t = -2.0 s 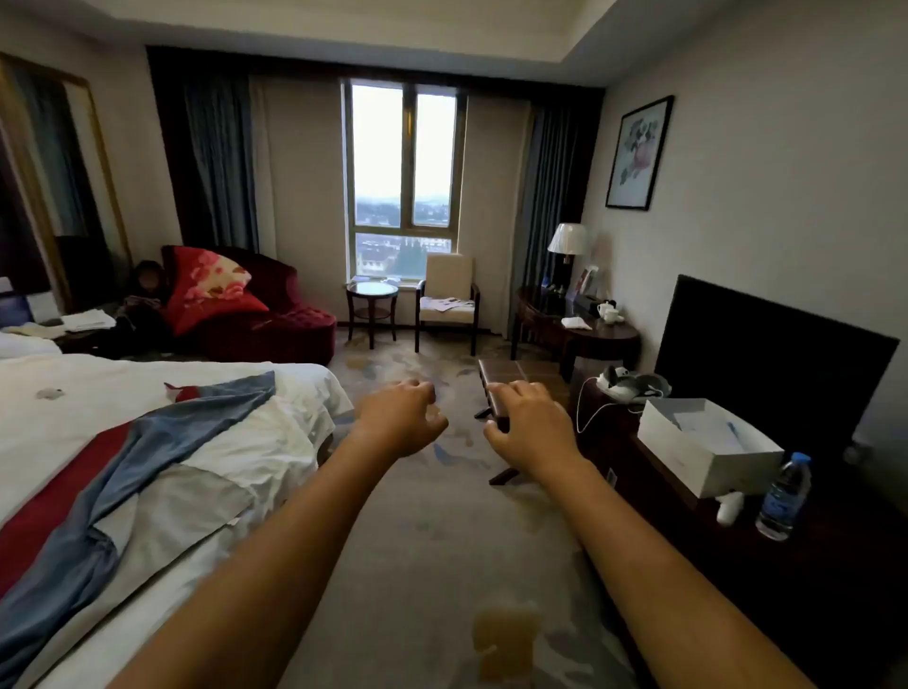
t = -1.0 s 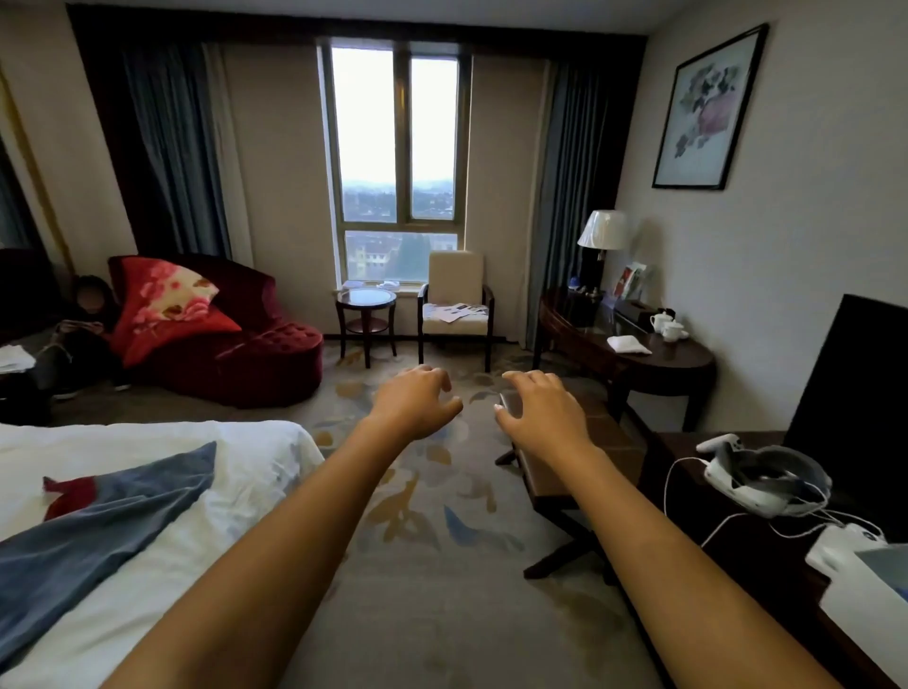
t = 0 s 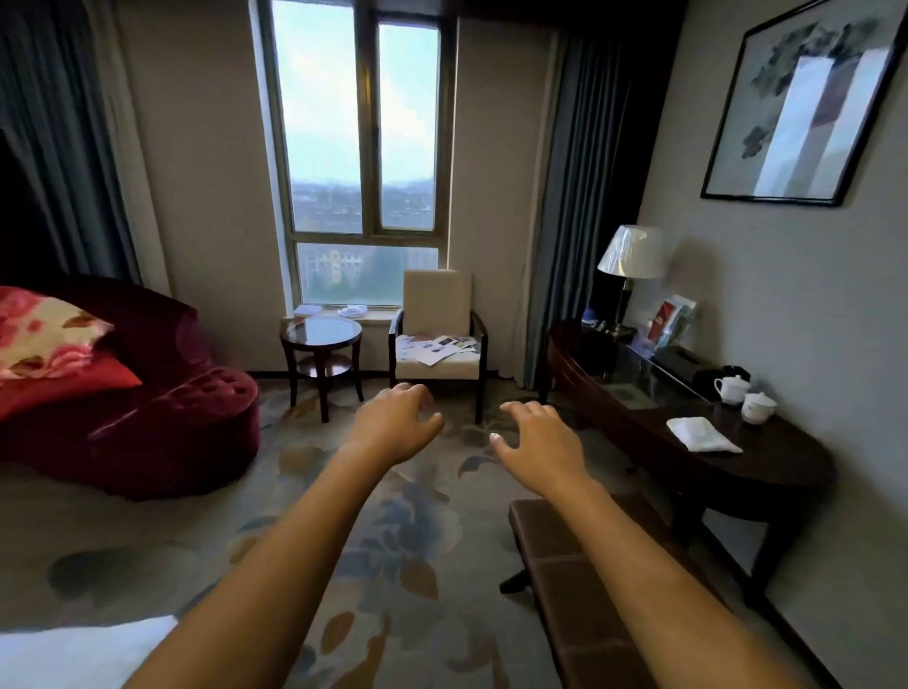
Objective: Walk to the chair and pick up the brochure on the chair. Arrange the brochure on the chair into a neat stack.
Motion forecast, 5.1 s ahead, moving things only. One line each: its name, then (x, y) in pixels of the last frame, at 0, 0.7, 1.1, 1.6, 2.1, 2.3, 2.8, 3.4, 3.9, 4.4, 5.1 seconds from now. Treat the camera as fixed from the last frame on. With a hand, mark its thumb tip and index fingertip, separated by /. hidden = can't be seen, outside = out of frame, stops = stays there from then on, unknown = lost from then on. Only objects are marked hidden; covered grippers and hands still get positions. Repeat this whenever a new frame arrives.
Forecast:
left hand: (443, 412)/(432, 400) (446, 314)/(441, 312) (423, 290)/(421, 289) (418, 275)/(417, 275) (427, 266)/(425, 268) (424, 271)/(422, 273) (422, 295)/(423, 297) (426, 343)/(425, 345) (427, 342)/(424, 346) (438, 333)/(437, 335) (441, 350)/(440, 348)
right hand: (492, 431)/(503, 400) (478, 311)/(486, 303) (450, 293)/(457, 286) (448, 277)/(452, 272) (453, 272)/(455, 268) (448, 277)/(449, 275) (442, 303)/(444, 301) (430, 349)/(436, 342) (431, 348)/(432, 346) (441, 343)/(441, 340) (445, 353)/(451, 349)

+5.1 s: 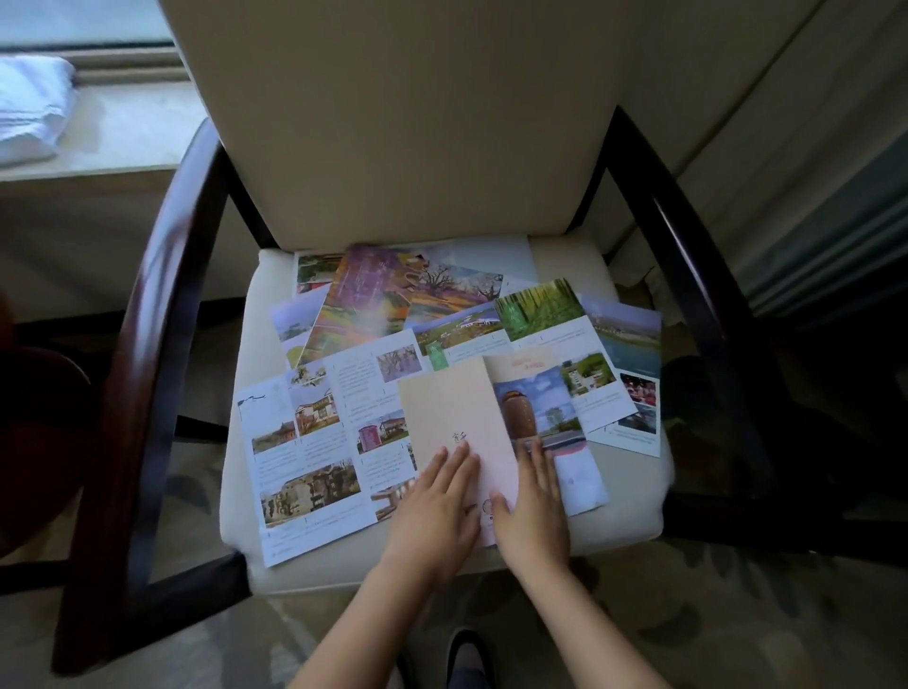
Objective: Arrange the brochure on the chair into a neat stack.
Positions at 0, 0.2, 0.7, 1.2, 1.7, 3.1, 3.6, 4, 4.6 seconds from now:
beige brochure with brown jar cover: (499, 440) (477, 432) (411, 454) (389, 480) (417, 318) (401, 274) stops
brochure with blossom cover: (397, 409) (397, 409) (397, 409) (397, 409) (397, 409) (434, 402) (466, 377) (475, 391) (499, 384)
left hand: (481, 497)/(471, 442) (497, 445)/(459, 408) (388, 442)/(367, 421) (356, 465)/(338, 449) (376, 326)/(370, 333) (297, 451)/(232, 458) (408, 386)/(406, 383) (423, 433)/(370, 405) (423, 404)/(403, 408)
right hand: (498, 483)/(526, 434) (497, 486)/(498, 434) (377, 606)/(379, 530) (368, 667)/(365, 578) (485, 354)/(523, 312) (417, 459)/(428, 395) (527, 385)/(524, 369) (547, 401)/(610, 367) (603, 393)/(608, 383)

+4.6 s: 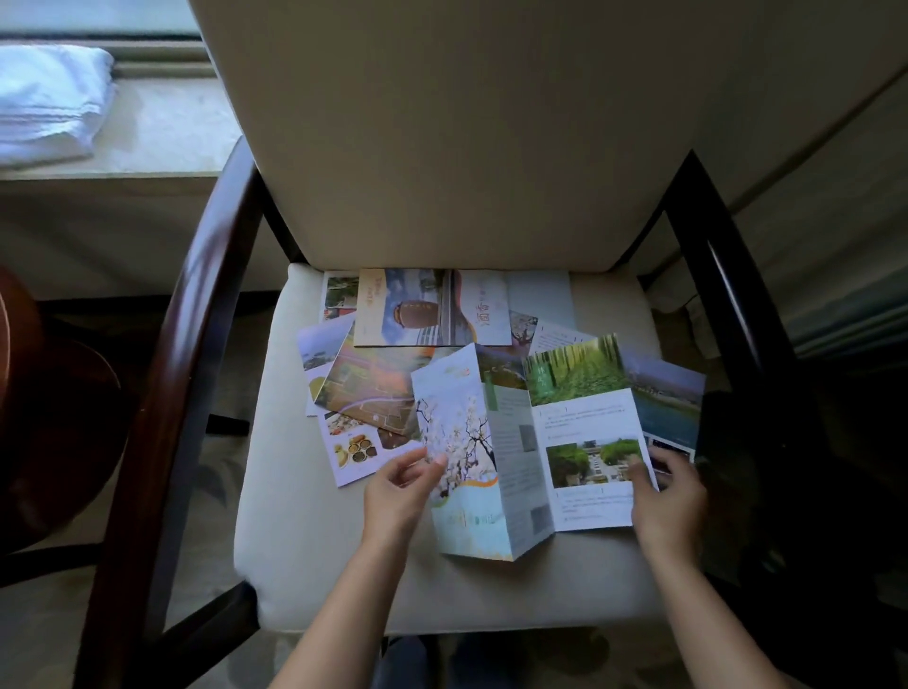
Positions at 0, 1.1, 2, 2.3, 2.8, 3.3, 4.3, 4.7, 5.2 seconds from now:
brochure with blossom cover: (525, 443) (469, 352) (433, 357) stops
brochure with colorful fields cover: (661, 402) (661, 402) (517, 403) (517, 445) (498, 502) (491, 506) (508, 509) (530, 503) (563, 478)
left hand: (444, 460)/(423, 455) (442, 380)/(439, 384) (393, 402)/(408, 398) (369, 440)/(340, 420) (348, 474)/(301, 474) (371, 503)/(368, 505) (460, 495)/(454, 511) (507, 480)/(493, 485) (533, 488)/(508, 436)
right hand: (635, 463)/(641, 452) (543, 339)/(542, 320) (449, 459)/(462, 385) (470, 531)/(466, 469) (491, 639)/(454, 566) (486, 543)/(503, 494) (539, 537)/(558, 491) (623, 507)/(592, 495) (581, 514)/(620, 472)

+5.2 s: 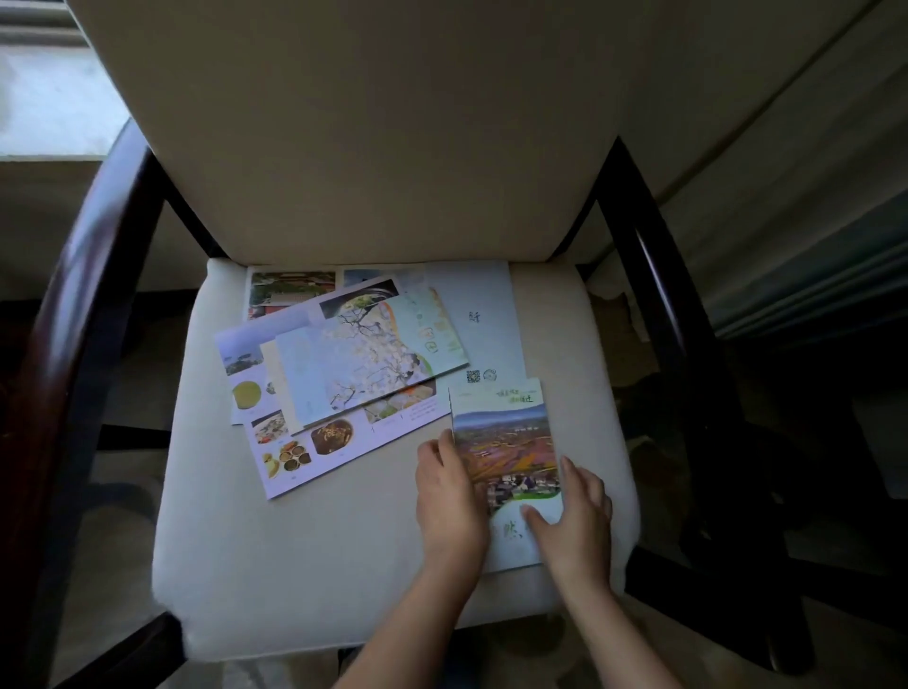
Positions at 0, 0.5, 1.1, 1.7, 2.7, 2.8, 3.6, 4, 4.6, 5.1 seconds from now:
brochure with colorful fields cover: (506, 472) (394, 362) (326, 328) (372, 365) (374, 548) stops
lilac brochure with crab cover: (319, 438) (319, 438) (319, 438) (319, 438) (317, 377) (330, 377) (300, 371) (284, 376) (406, 489) (415, 573)
left hand: (477, 483)/(451, 432) (382, 394)/(379, 407) (284, 394)/(265, 398) (317, 409)/(302, 403) (300, 418)/(242, 437) (305, 422)/(264, 439) (310, 391)/(299, 394) (255, 423)/(239, 412) (314, 455)/(317, 453) (343, 563)/(315, 587)
right hand: (526, 505)/(563, 460) (475, 367)/(496, 351) (428, 352)/(460, 315) (460, 387)/(476, 375) (421, 385)/(449, 343) (416, 389)/(458, 347) (390, 378)/(398, 384) (329, 410)/(343, 406) (468, 441)/(452, 428) (467, 513)/(459, 497)

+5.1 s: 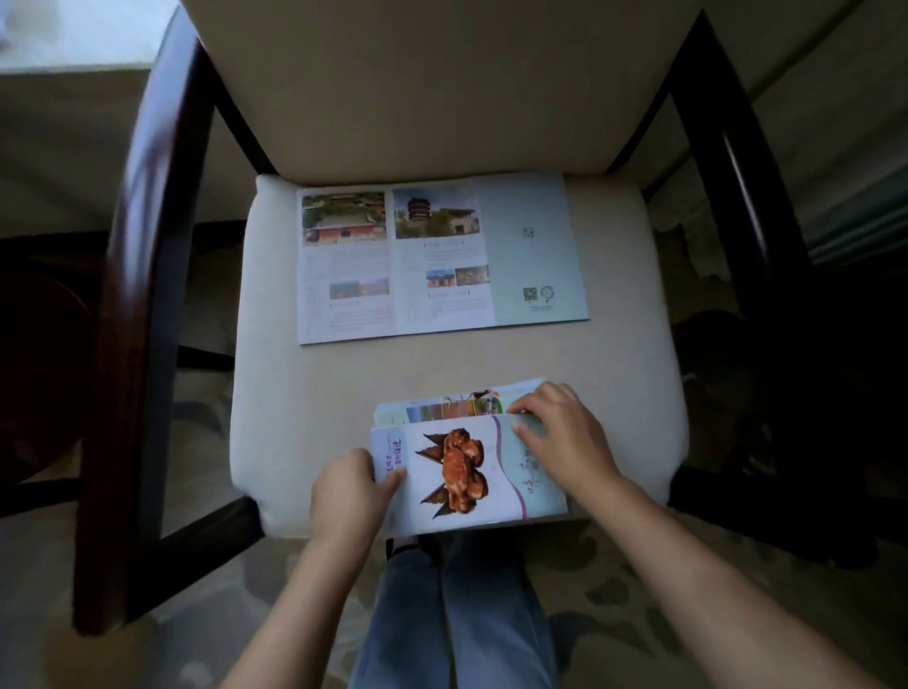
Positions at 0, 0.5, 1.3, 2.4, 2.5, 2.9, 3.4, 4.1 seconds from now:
pale blue brochure with horse statue cover: (440, 257) (439, 257) (463, 268) (442, 257) (442, 254) (437, 241) (475, 421) (458, 477)
left hand: (399, 461)/(374, 479) (351, 295)/(303, 277) (375, 237)/(376, 237) (423, 289)/(388, 260) (428, 291)/(397, 258) (388, 250)/(369, 199) (385, 383)/(362, 393) (411, 464)/(373, 457)
right hand: (516, 420)/(509, 407) (540, 274)/(539, 263) (549, 282)/(551, 273) (464, 246)/(489, 247) (444, 247)/(465, 248) (475, 247)/(469, 238) (510, 376)/(494, 368) (470, 447)/(474, 397)

